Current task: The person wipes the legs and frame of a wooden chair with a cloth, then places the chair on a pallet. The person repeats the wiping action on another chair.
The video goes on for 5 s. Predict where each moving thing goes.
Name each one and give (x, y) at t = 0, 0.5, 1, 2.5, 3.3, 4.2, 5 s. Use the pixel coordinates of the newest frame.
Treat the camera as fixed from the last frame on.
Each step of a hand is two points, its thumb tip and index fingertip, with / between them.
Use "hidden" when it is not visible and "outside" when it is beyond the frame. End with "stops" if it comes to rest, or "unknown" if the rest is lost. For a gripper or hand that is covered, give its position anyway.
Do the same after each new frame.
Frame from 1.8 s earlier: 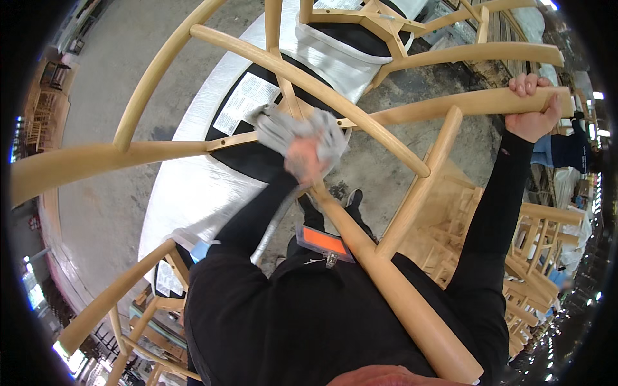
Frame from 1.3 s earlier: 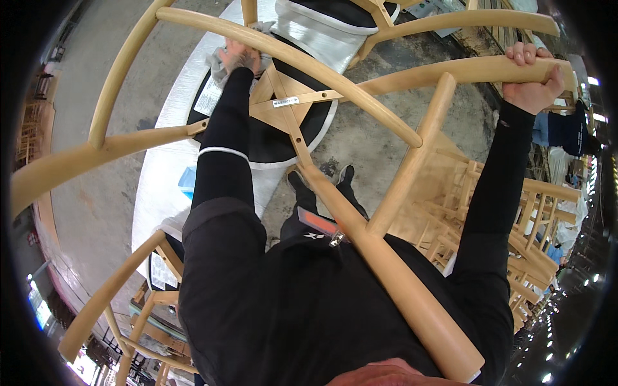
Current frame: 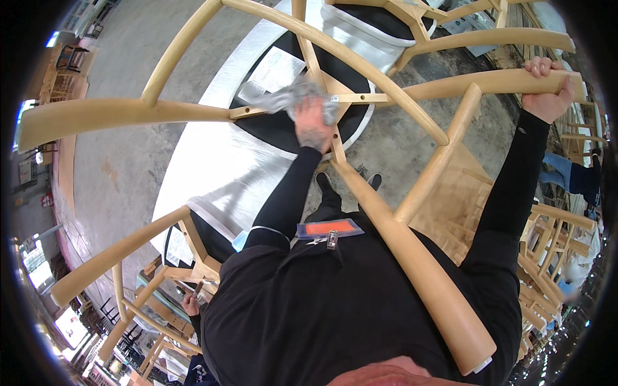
grey cloth: (295, 98) (331, 123) (234, 128) (275, 44) (225, 99) (416, 192) (401, 59)
wooden chair with padded seat: (323, 99) (311, 111) (302, 122) (311, 81) (307, 125) (408, 151) (410, 98)
left hand: (322, 116)/(315, 95) (350, 154)/(352, 136) (229, 114)/(238, 111) (315, 26)/(305, 29) (271, 113)/(258, 110) (415, 186)/(401, 191) (430, 166)/(429, 155)
right hand: (568, 80)/(551, 68) (569, 81)/(553, 69) (567, 72)/(551, 64) (574, 89)/(556, 71) (564, 78)/(550, 70) (510, 84)/(506, 49) (388, 51)/(378, 49)

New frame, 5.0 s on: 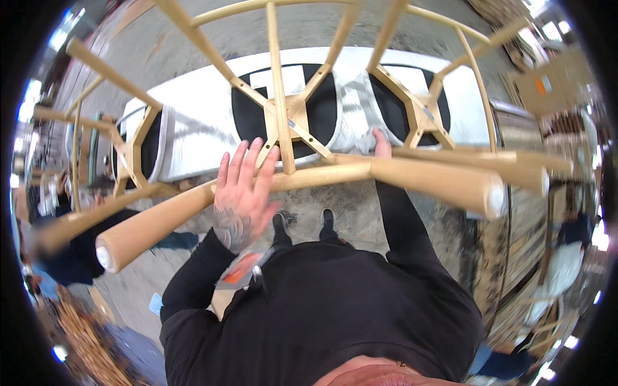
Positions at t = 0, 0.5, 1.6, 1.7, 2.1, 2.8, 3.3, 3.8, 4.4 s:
grey cloth: (369, 141) (334, 86) (328, 109) (327, 112) (303, 149) (263, 216) (384, 136) (349, 133) (349, 133)
wooden chair with padded seat: (288, 121) (265, 114) (273, 121) (273, 124) (268, 129) (291, 129) (332, 118) (337, 130) (337, 130)
wooden chair with padded seat: (423, 113) (423, 113) (423, 113) (423, 113) (423, 113) (423, 113) (423, 113) (459, 123) (479, 128)
left hand: (273, 185)/(269, 167) (260, 185)/(255, 192) (251, 181)/(246, 187) (252, 183)/(246, 187) (256, 186)/(250, 181) (264, 177)/(260, 177) (278, 179)/(274, 159) (390, 208)/(380, 193) (508, 107)/(507, 96)
right hand: (365, 129)/(364, 127) (326, 64)/(337, 65) (339, 139)/(342, 142) (328, 112)/(326, 111) (334, 160)/(329, 162) (262, 211)/(261, 205) (364, 114)/(366, 111) (455, 190)/(459, 184) (465, 161)/(478, 140)

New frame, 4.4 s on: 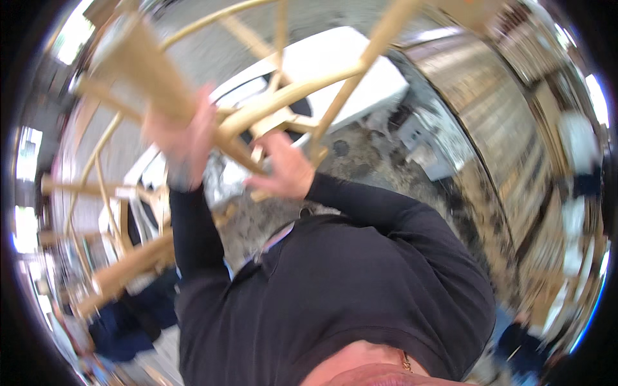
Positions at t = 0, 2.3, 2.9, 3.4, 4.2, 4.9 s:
wooden chair with padded seat: (270, 121) (543, 30) (548, 43) (533, 45) (149, 308) (149, 308)
right hand: (245, 185)/(245, 149) (505, 61)/(502, 54) (511, 89)/(511, 83) (514, 99)/(514, 92) (376, 88)/(377, 94) (294, 96)/(302, 102)

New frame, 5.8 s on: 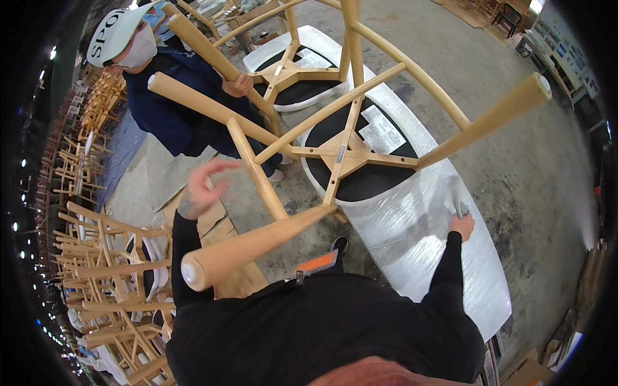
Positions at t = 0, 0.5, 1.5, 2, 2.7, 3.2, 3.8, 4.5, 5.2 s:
grey cloth: (460, 205) (335, 71) (335, 71) (335, 71) (335, 71) (335, 71) (335, 71) (337, 67) (249, 37)
wooden chair with padded seat: (343, 154) (356, 151) (346, 141) (338, 133) (349, 137) (358, 149) (360, 154) stops
wooden chair with padded seat: (282, 73) (282, 73) (282, 73) (282, 73) (282, 73) (282, 73) (282, 73) (282, 73) (261, 34)
left hand: (232, 181)/(233, 156) (210, 74)/(216, 79) (262, 58)/(263, 55) (250, 83)/(254, 79) (241, 99)/(241, 90) (252, 114)/(251, 103) (216, 108)/(229, 95) (214, 31)/(205, 24) (197, 42)/(204, 25)
right hand: (453, 215)/(462, 213) (481, 102)/(486, 106) (461, 95)/(462, 102) (451, 90)/(460, 97) (339, 191)/(333, 191) (350, 203)/(341, 202) (351, 220)/(347, 222) (336, 77)/(349, 67) (260, 37)/(266, 34)

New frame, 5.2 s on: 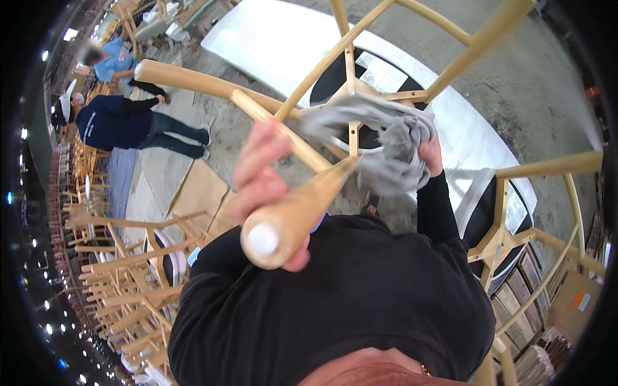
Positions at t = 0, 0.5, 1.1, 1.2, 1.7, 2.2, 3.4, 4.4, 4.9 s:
grey cloth: (391, 147) (349, 190) (365, 147) (360, 147) (336, 151) (518, 30) (526, 8) (455, 81) (439, 103)
wooden chair with padded seat: (352, 96) (365, 106) (377, 105) (368, 106) (366, 106) (365, 99) (359, 97) (355, 99) (350, 99)
left hand: (295, 273)/(268, 180) (282, 238)/(243, 117) (293, 254)/(378, 242) (283, 232)/(352, 205) (256, 251)/(325, 278) (270, 223)/(271, 223) (249, 236)/(238, 233) (251, 279)/(238, 248) (272, 250)/(251, 212)
right hand: (421, 147)/(394, 113) (333, 173)/(350, 152) (344, 165)/(357, 149) (338, 165)/(352, 149) (339, 170)/(346, 152) (524, 9)/(541, 18) (500, 22)/(496, 14) (446, 79)/(450, 71) (436, 93)/(439, 82)

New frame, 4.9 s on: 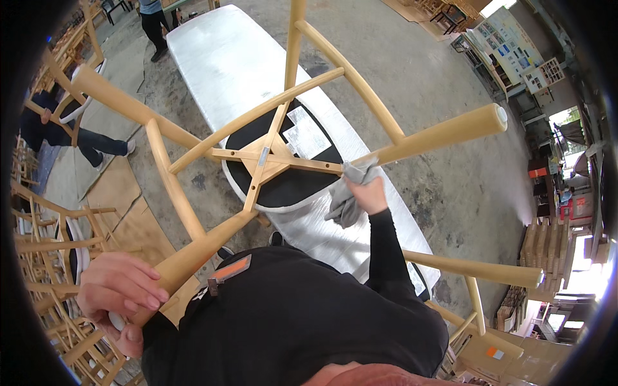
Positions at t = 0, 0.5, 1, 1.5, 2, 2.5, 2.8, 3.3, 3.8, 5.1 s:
grey cloth: (351, 189) (340, 36) (359, 69) (207, 175) (323, 68) (341, 80) (165, 175) (194, 221) (180, 256) (202, 246)
wooden chair with padded seat: (267, 158) (211, 153) (246, 135) (285, 138) (271, 129) (216, 172) (229, 182) (237, 183) (212, 200) (173, 243)
left hand: (144, 332)/(128, 306) (175, 335)/(146, 316) (172, 331)/(144, 315) (160, 327)/(130, 305) (163, 340)/(132, 316) (168, 332)/(139, 314) (163, 328)/(133, 311) (174, 337)/(141, 317) (138, 361)/(114, 313) (111, 254)/(128, 210)
right hand: (354, 177)/(362, 165) (327, 39)/(347, 45) (348, 74)/(358, 60) (228, 202)/(220, 179) (306, 78)/(316, 67) (329, 58)/(350, 63) (173, 176)/(175, 162) (207, 242)/(190, 217) (206, 315)/(167, 271) (202, 233)/(206, 227)

